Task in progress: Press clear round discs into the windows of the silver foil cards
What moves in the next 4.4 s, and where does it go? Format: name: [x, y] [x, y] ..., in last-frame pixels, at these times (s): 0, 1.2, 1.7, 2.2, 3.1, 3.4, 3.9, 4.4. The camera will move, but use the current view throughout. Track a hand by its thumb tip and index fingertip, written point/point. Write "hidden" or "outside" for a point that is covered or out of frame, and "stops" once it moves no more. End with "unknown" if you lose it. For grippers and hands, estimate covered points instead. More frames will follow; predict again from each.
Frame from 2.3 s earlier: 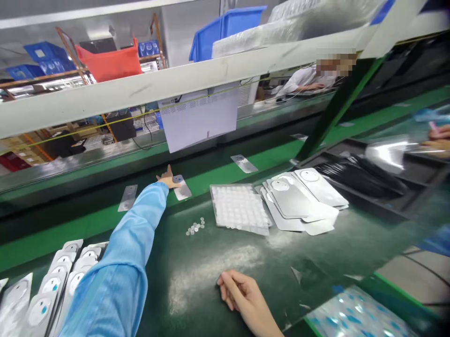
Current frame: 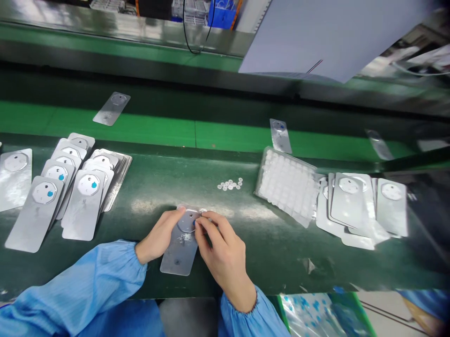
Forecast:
clear round disc: hidden [246, 183] hidden hidden [204, 232] stops
left hand: [187, 207]/[191, 222] [186, 205]/[191, 208] unknown
right hand: [201, 225]/[195, 220] [242, 194]/[236, 188] unknown

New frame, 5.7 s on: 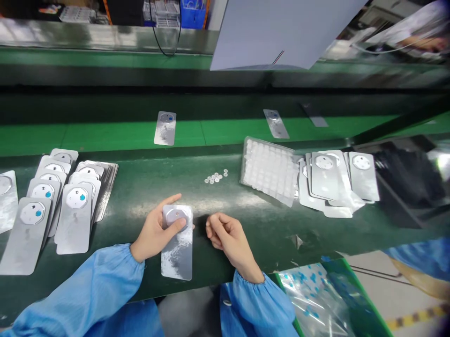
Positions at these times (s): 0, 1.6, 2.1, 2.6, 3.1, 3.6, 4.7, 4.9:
silver foil card: [177, 242] [67, 113] stops
silver foil card: [165, 128] [137, 123] [179, 219] [177, 223] [179, 226] [178, 227] stops
left hand: [190, 220]/[180, 195] [156, 101]/[154, 98] [198, 207]/[194, 201] [192, 203]/[191, 213] [181, 200]/[186, 206] [180, 198]/[192, 210] [177, 194]/[183, 207] [179, 193]/[188, 209]
right hand: [206, 216]/[204, 228] [205, 227]/[189, 227] [188, 226]/[184, 241] [198, 226]/[193, 224] [195, 210]/[186, 204] [194, 210]/[186, 208] [195, 213]/[187, 213] [210, 213]/[205, 215]

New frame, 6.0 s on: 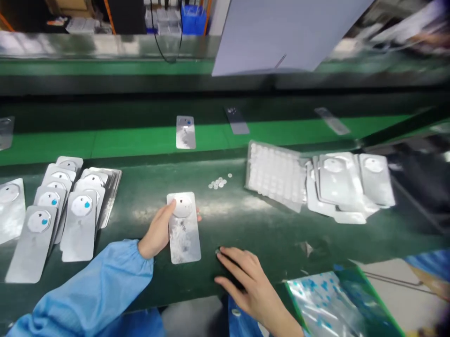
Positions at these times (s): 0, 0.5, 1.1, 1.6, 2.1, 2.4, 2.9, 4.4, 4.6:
silver foil card: [184, 227] [186, 227] [192, 243] [193, 249] [192, 249] [192, 248] [191, 247] [236, 132] [236, 132]
clear round disc: [217, 251] [210, 293] [210, 235] [206, 237] [208, 235] [201, 227] [198, 226] hidden hidden
left hand: [181, 198]/[193, 206] [188, 203]/[184, 193] [208, 239]/[207, 225] [204, 241]/[212, 230] [206, 244]/[210, 221] [202, 237]/[194, 198] [199, 236]/[180, 192] unknown
right hand: [219, 276]/[215, 255] [221, 310]/[205, 300] [215, 234]/[208, 243] [211, 236]/[205, 245] [210, 234]/[207, 242] [206, 229]/[202, 234] [202, 227]/[201, 237] [196, 263]/[194, 267] unknown

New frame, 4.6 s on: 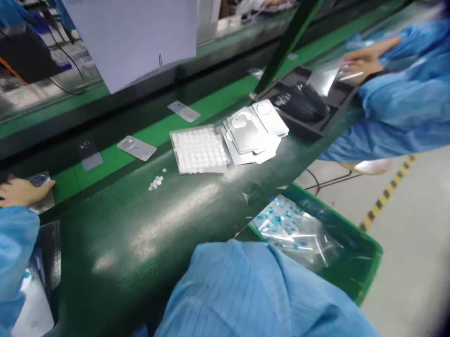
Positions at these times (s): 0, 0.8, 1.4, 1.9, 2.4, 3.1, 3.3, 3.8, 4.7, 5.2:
silver foil card: hidden outside outside outside outside outside [9, 298] [28, 290] [24, 293] outside
silver foil card: [89, 154] [71, 155] [113, 189] [147, 233] [50, 275] [42, 268] stops

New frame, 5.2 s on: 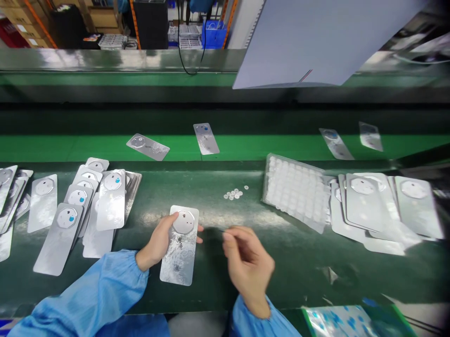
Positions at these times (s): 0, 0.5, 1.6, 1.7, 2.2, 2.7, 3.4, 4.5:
silver foil card: [180, 245] [190, 242] [182, 243] [182, 244] [180, 245] [180, 246] [180, 250] [177, 253]
clear round disc: hidden hidden [205, 222] [205, 223] [198, 226] [198, 228] [199, 230] [201, 238]
left hand: [184, 211]/[197, 224] [193, 217]/[198, 221] [184, 216]/[180, 197] [184, 219]/[176, 194] [198, 230]/[199, 229] [198, 230]/[200, 227] [200, 232]/[201, 235] [201, 240]/[204, 234]
right hand: [226, 235]/[224, 237] [321, 269]/[324, 261] [207, 224]/[203, 224] [206, 224]/[202, 223] [199, 229]/[195, 226] [207, 237]/[193, 230] [201, 231]/[199, 234] [202, 234]/[201, 245]

